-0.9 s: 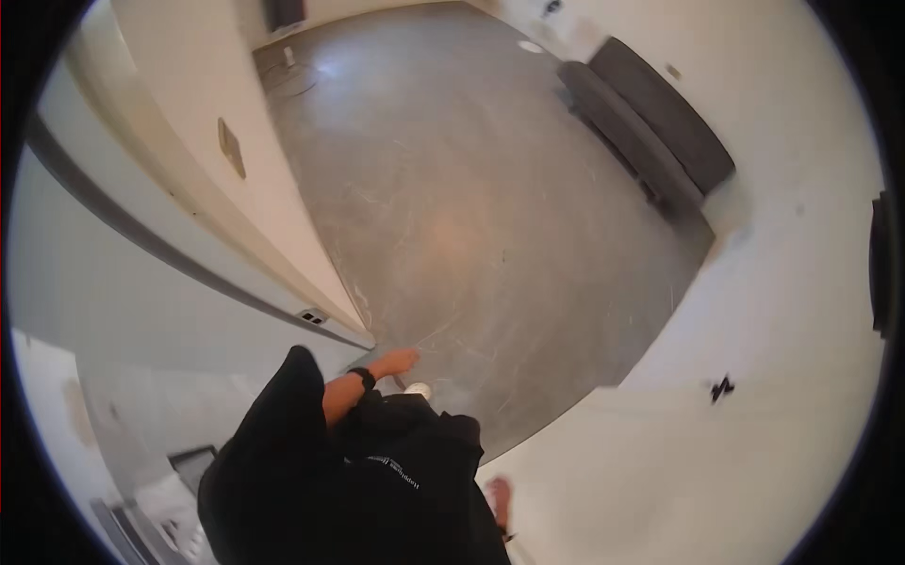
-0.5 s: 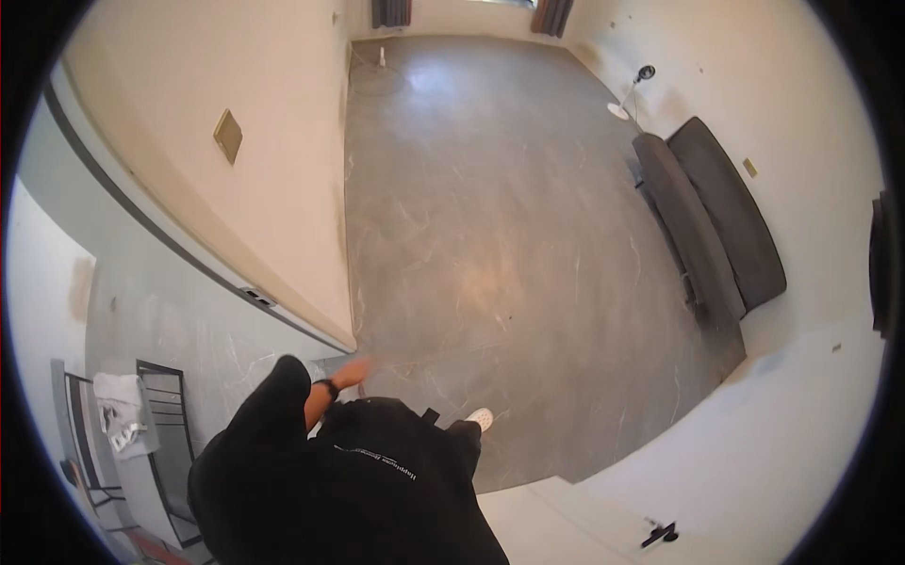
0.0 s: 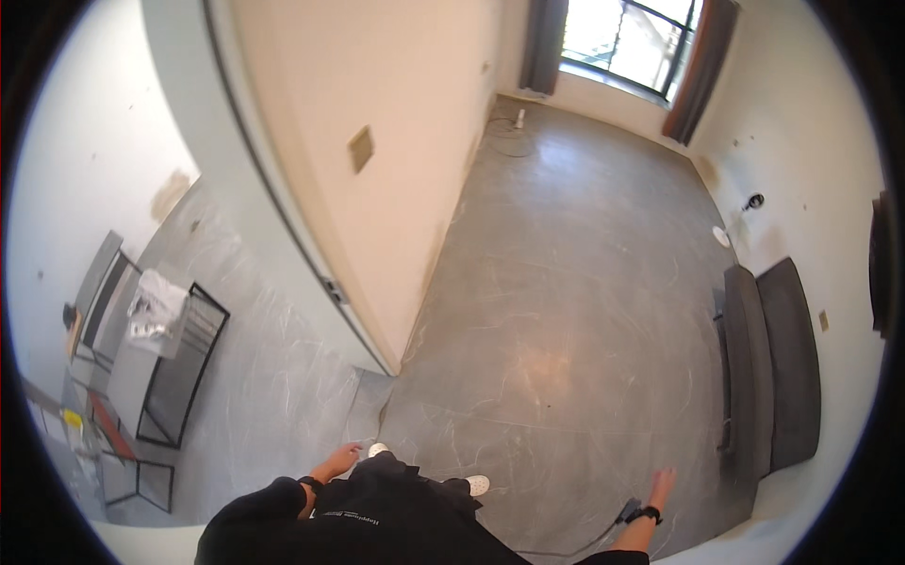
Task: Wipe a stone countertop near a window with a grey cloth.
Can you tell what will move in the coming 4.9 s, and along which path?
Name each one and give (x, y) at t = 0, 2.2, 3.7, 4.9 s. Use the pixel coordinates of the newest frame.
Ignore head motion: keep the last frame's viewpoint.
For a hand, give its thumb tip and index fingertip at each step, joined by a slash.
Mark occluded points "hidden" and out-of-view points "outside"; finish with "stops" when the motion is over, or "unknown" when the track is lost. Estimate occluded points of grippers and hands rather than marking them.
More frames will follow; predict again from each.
left hand: (358, 456)/(362, 449) (226, 550)/(232, 548) unknown
right hand: (667, 465)/(664, 464) (150, 504)/(154, 505) (118, 493)/(114, 484) (101, 458)/(101, 457)

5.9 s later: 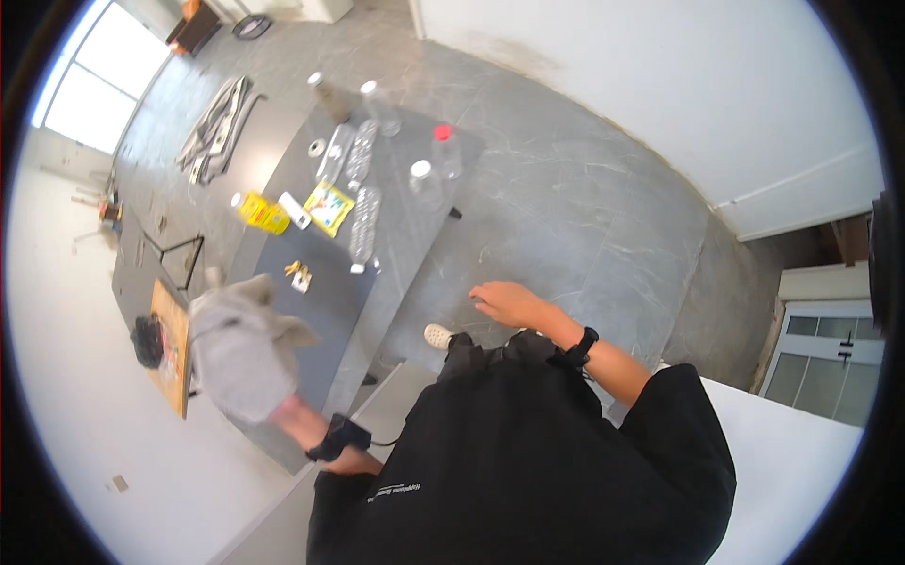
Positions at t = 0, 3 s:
right hand: (478, 309)/(474, 299) outside

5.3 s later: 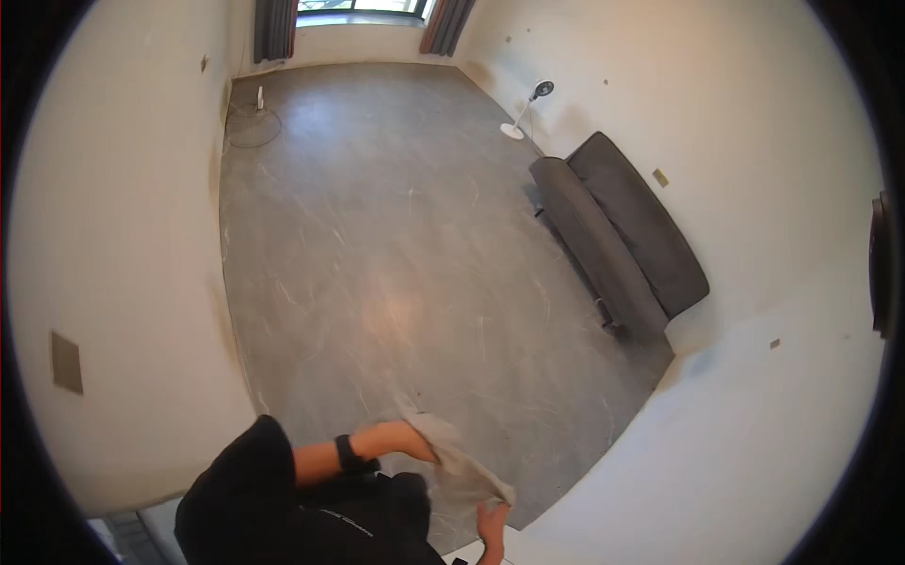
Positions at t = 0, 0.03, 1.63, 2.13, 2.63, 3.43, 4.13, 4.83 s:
stained grey cloth: (457, 463) (460, 446) (489, 195) (441, 153) (442, 122) (398, 94) (384, 83) (375, 59)
left hand: (441, 466)/(444, 454) (454, 458)/(457, 444) (501, 158)/(499, 159) (454, 123)/(450, 122) (446, 87)/(446, 84) (406, 60)/(401, 58) (388, 51)/(386, 52) (373, 36)/(372, 35)

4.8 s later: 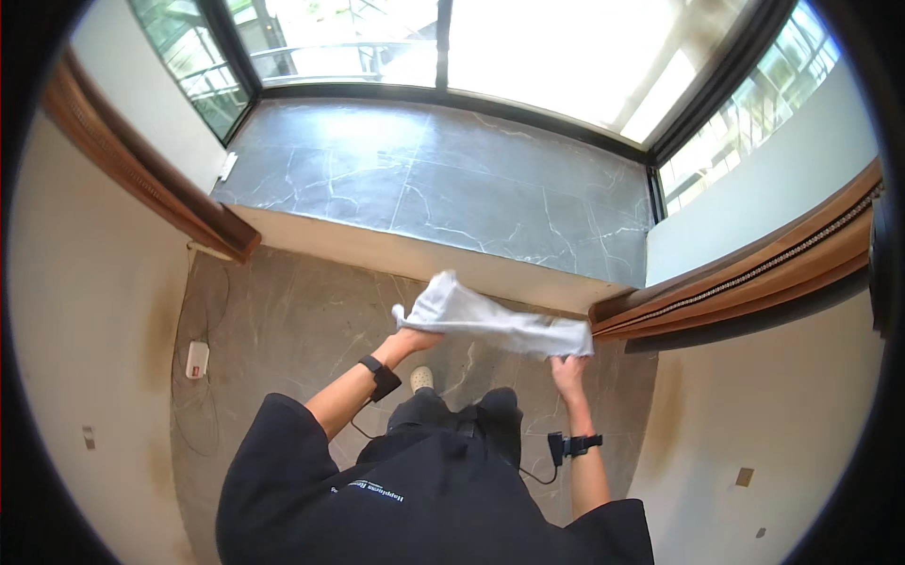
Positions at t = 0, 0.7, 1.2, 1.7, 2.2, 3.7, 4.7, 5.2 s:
stained grey cloth: (488, 319) (505, 252) (493, 262) (504, 227) (510, 222) (515, 223) (523, 229) (526, 225)
left hand: (449, 323)/(455, 302) (394, 359)/(383, 350) (478, 258)/(462, 237) (494, 193)/(485, 172) (496, 187)/(490, 169) stops
right hand: (553, 357)/(568, 339) (577, 374)/(576, 380) (540, 271)/(552, 253) (544, 213)/(555, 197) (548, 204)/(558, 189) (545, 213)/(559, 201) (545, 228)/(557, 215) (555, 212)/(566, 200)

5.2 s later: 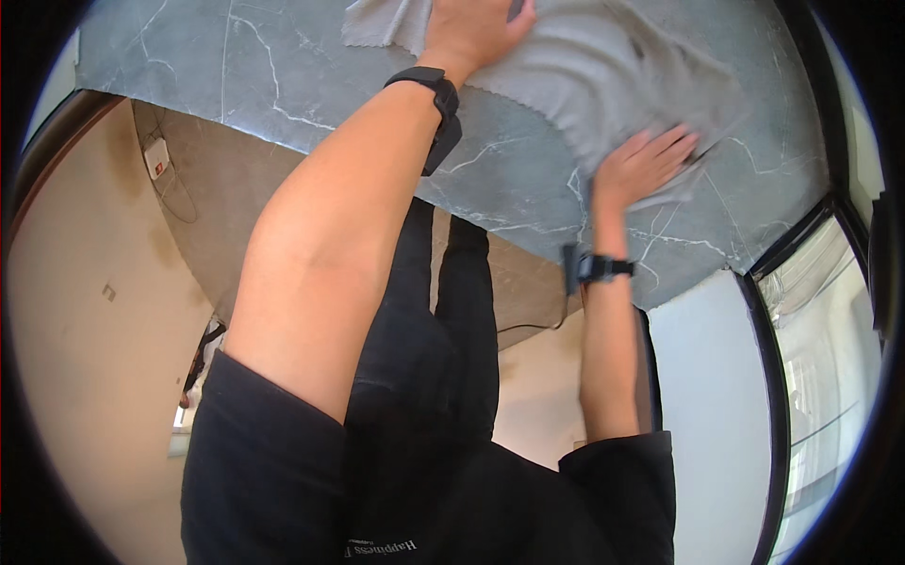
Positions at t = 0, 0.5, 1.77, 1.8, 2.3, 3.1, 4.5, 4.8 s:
stained grey cloth: (580, 78) (590, 63) (562, 85) (563, 88) (535, 118) (625, 237) (742, 155) (734, 145)
left hand: (528, 1)/outside outside outside outside outside (605, 247)/(616, 217) (718, 127)/(741, 112) (718, 110)/(738, 83)
right hand: (641, 129)/(684, 125) (688, 83)/(726, 81) (574, 149)/(625, 142) (574, 151)/(624, 144) (568, 136)/(625, 134) (630, 281)/(659, 274) (771, 175)/(792, 180) (774, 173)/(794, 174)

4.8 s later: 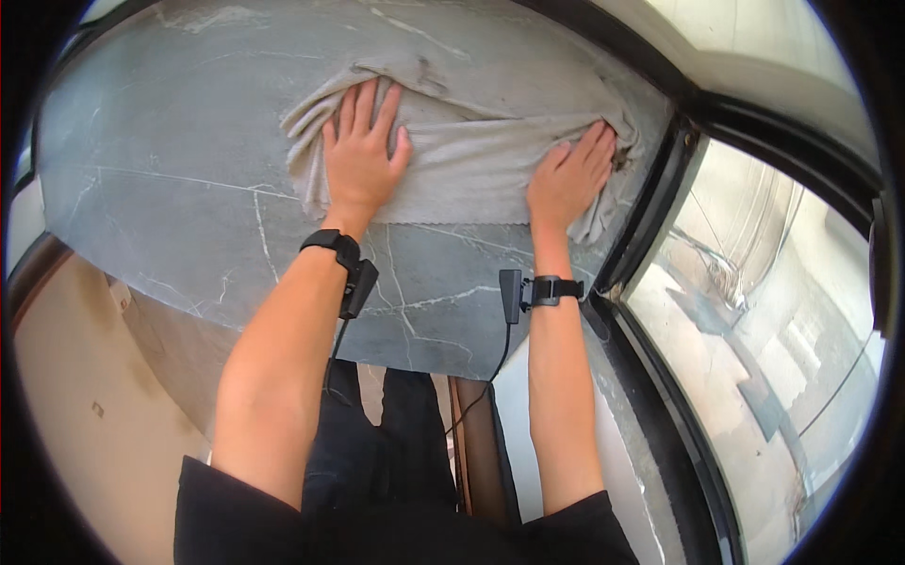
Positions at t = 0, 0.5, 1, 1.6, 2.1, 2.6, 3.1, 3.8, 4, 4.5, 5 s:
stained grey cloth: (455, 153) (466, 135) (448, 134) (453, 192) (382, 246) (202, 232) (194, 210) (209, 205) (210, 201) (233, 192) (227, 172)
left hand: (403, 132)/(402, 85) (415, 139)/(415, 90) (397, 135)/(395, 91) (440, 115)/(426, 74) (342, 242)/(332, 210) (178, 239)/(158, 220) (172, 211)/(151, 194) (185, 196)/(171, 170) (186, 197)/(171, 172) (212, 192)/(198, 165) (207, 164)/(189, 138)
right hand: (566, 145)/(604, 124) (578, 115)/(616, 102) (539, 98)/(566, 68) (446, 228)/(481, 200) (427, 275)/(456, 253) (245, 229)/(232, 198) (225, 192)/(208, 159) (246, 198)/(237, 159) (249, 198)/(243, 158) (274, 173)/(276, 136) (270, 168)/(274, 138)

